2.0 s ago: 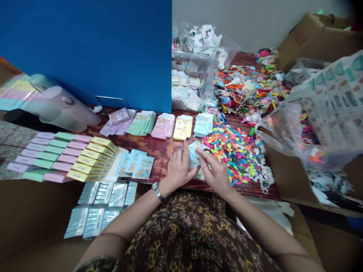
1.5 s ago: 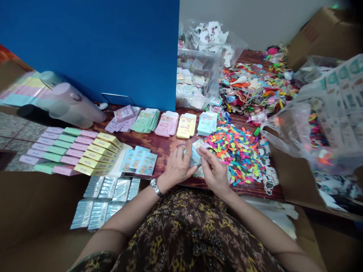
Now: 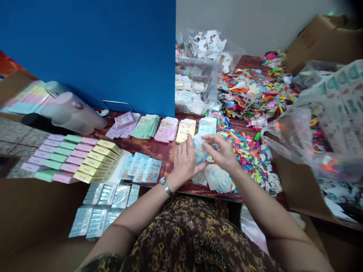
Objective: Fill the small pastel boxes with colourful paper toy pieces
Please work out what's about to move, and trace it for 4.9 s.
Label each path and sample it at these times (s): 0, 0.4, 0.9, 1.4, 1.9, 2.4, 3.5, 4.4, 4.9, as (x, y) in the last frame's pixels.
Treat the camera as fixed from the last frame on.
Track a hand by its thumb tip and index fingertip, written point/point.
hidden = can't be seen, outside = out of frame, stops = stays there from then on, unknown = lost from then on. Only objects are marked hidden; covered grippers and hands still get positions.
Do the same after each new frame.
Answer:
light blue small box: (200, 149) (200, 151) (196, 157) (196, 160) (198, 159) (194, 158) (189, 161) (204, 161) (208, 163)
left hand: (207, 161)/(189, 135) (201, 161)/(192, 141) (199, 166)/(194, 144) (199, 167)/(190, 144) (201, 169)/(191, 145) (197, 170)/(181, 148) (192, 167)/(183, 151) (202, 170)/(195, 151) (205, 172)/(200, 153)
right hand: (204, 144)/(201, 139) (204, 160)/(201, 152) (202, 155)/(200, 152) (201, 158)/(196, 156) (205, 161)/(198, 152) (202, 159)/(203, 152) (217, 151)/(217, 145) (267, 183)/(272, 181) (267, 179)/(268, 178)

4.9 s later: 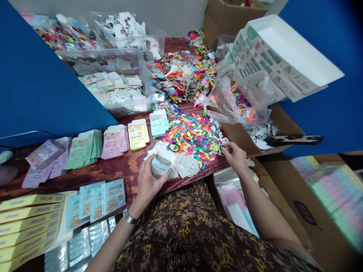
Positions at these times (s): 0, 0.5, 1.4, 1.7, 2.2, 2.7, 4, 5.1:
light blue small box: (162, 164) (167, 163) (160, 163) (155, 165) (152, 165) (150, 164) (149, 169) (138, 172)
black elastic ring: (174, 147) (174, 147) (174, 147) (174, 147) (173, 148) (173, 149) (151, 162) hidden
dark blue toy trinket: hidden hidden hidden (176, 109) (163, 157) hidden hidden hidden
small white toy piece: (222, 147) (197, 139) hidden hidden hidden hidden hidden hidden
left hand: (169, 170)/(156, 154) (172, 170)/(162, 155) (167, 170)/(155, 155) (162, 171)/(149, 157) (159, 170)/(146, 155) (159, 170)/(143, 156) (161, 172)/(146, 157) (158, 171)/(136, 155)
right hand: (220, 148)/(221, 146) (197, 142)/(196, 142) (176, 112)/(177, 112) (172, 107)/(176, 108) (167, 156)/(165, 155) (171, 148)/(167, 146) (150, 157)/(146, 158) (155, 164)/(147, 162)

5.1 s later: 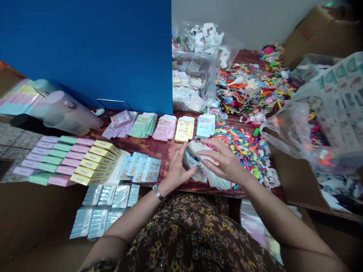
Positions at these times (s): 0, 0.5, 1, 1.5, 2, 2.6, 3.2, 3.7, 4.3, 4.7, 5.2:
light blue small box: (192, 158) (193, 159) (193, 160) (182, 168) (158, 164) (157, 171) stops
light blue small box: (205, 125) (205, 125) (205, 125) (205, 125) (205, 125) (205, 126) (201, 146) (202, 155) (199, 155) (200, 155) (177, 147)
left hand: (198, 166)/(187, 143) (199, 168)/(189, 144) (197, 168)/(187, 144) (182, 175)/(178, 152) (169, 170)/(166, 154) (201, 167)/(198, 146) (202, 158)/(193, 138) (200, 165)/(201, 146) (198, 165)/(191, 140) (198, 164)/(195, 141) (192, 159)/(177, 133)
right hand: (205, 159)/(198, 153) (202, 159)/(197, 155) (202, 161)/(193, 155) (196, 151)/(190, 139) (204, 133)/(204, 117) (209, 120)/(207, 117) (210, 150)/(209, 138) (212, 147)/(206, 145) (207, 158)/(207, 142) (200, 160)/(200, 146) (202, 155)/(200, 149)

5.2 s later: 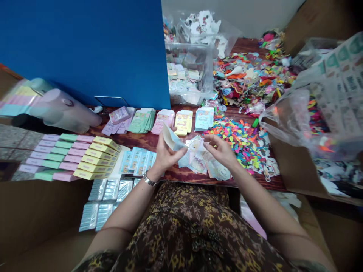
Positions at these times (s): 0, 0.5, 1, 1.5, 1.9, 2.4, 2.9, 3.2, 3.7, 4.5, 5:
light blue small box: (174, 140) (170, 139) (184, 145) (193, 149) (199, 148) (203, 151) (201, 150) (204, 152) (206, 147) (200, 146) (198, 144)
grey rectangular card: hidden hidden (200, 134) (194, 144) hidden hidden hidden hidden hidden hidden hidden
small white toy piece: hidden hidden hidden hidden (265, 160) (265, 161) (256, 143) (237, 134) hidden hidden hidden
left hand: (189, 150)/(173, 126) (185, 149)/(169, 130) (193, 152)/(181, 138) (198, 157)/(191, 141) (201, 157)/(193, 140) (203, 158)/(195, 141) (203, 159)/(195, 142) (205, 161)/(198, 144) (203, 158)/(202, 141) (200, 157)/(194, 139) (200, 154)/(194, 137)
right hand: (199, 147)/(198, 141) (179, 156)/(177, 151) (211, 133)/(209, 129) (200, 150)/(191, 146) (262, 159)/(262, 158) (259, 161)/(262, 159) (254, 145)/(252, 144) (237, 136)/(236, 140) (211, 151)/(207, 152) (219, 114)/(223, 113) (219, 109)/(223, 107)

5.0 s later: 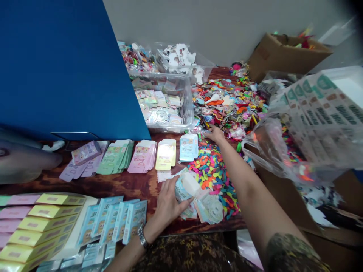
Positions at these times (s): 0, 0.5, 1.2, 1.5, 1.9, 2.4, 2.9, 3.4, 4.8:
light blue small box: (88, 224) (88, 224) (88, 224) (88, 224) (88, 224) (88, 224) (88, 224) (94, 223) (116, 225)
light blue small box: (102, 217) (102, 217) (102, 217) (102, 217) (102, 217) (102, 217) (102, 217) (102, 217) (126, 216)
light blue small box: (111, 223) (111, 223) (111, 223) (111, 223) (111, 223) (111, 223) (111, 223) (111, 223) (132, 215)
light blue small box: (121, 222) (121, 222) (121, 222) (121, 222) (121, 222) (121, 222) (121, 222) (121, 222) (140, 210)
light blue small box: (134, 221) (134, 221) (134, 221) (134, 221) (134, 221) (134, 221) (134, 221) (134, 221) (147, 207)
light blue small box: (185, 188) (185, 185) (183, 194) (185, 207) (184, 203) (182, 205) (159, 218) (151, 229) (154, 203)
left hand: (189, 197)/(180, 177) (190, 194)/(179, 174) (193, 205)/(176, 179) (194, 214)/(182, 190) (191, 211)/(175, 185) (186, 213)/(173, 190) (167, 227)/(159, 200) (101, 223)/(88, 210) (137, 229)/(131, 211)
right hand: (204, 134)/(208, 132) (208, 134)/(215, 137) (197, 202)/(191, 198) (195, 206)/(187, 197) (190, 206)/(184, 199) (190, 217)/(185, 203) (170, 218)/(161, 206) (160, 228)/(162, 206) (150, 224)/(143, 206)

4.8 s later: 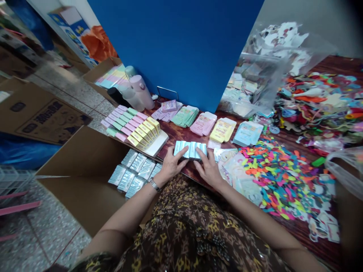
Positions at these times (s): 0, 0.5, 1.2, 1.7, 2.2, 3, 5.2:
light blue small box: (178, 148) (176, 151) (174, 155) (163, 153) (139, 151) (144, 149) (144, 151)
light blue small box: (183, 149) (181, 150) (179, 154) (169, 152) (145, 147) (148, 145) (149, 147)
light blue small box: (188, 150) (185, 152) (184, 154) (174, 151) (148, 143) stops
light blue small box: (193, 150) (191, 152) (190, 153) (183, 148) (156, 140) stops
light blue small box: (198, 150) (196, 152) (195, 152) (187, 146) (158, 136) stops
light blue small box: (204, 151) (200, 152) (200, 152) (192, 143) (163, 133) (156, 130) (160, 131)
left hand: (186, 160)/(187, 148) (187, 156)/(180, 147) (182, 165)/(184, 153) (178, 166)/(170, 152) (162, 160)/(143, 153) (155, 152)/(137, 143) (127, 136)/(118, 135)
right hand: (196, 161)/(196, 148) (195, 147)/(194, 139) (200, 163)/(189, 156) (192, 149)/(196, 131) (166, 136)/(165, 127) (153, 133)/(157, 122) (137, 124)/(136, 117)

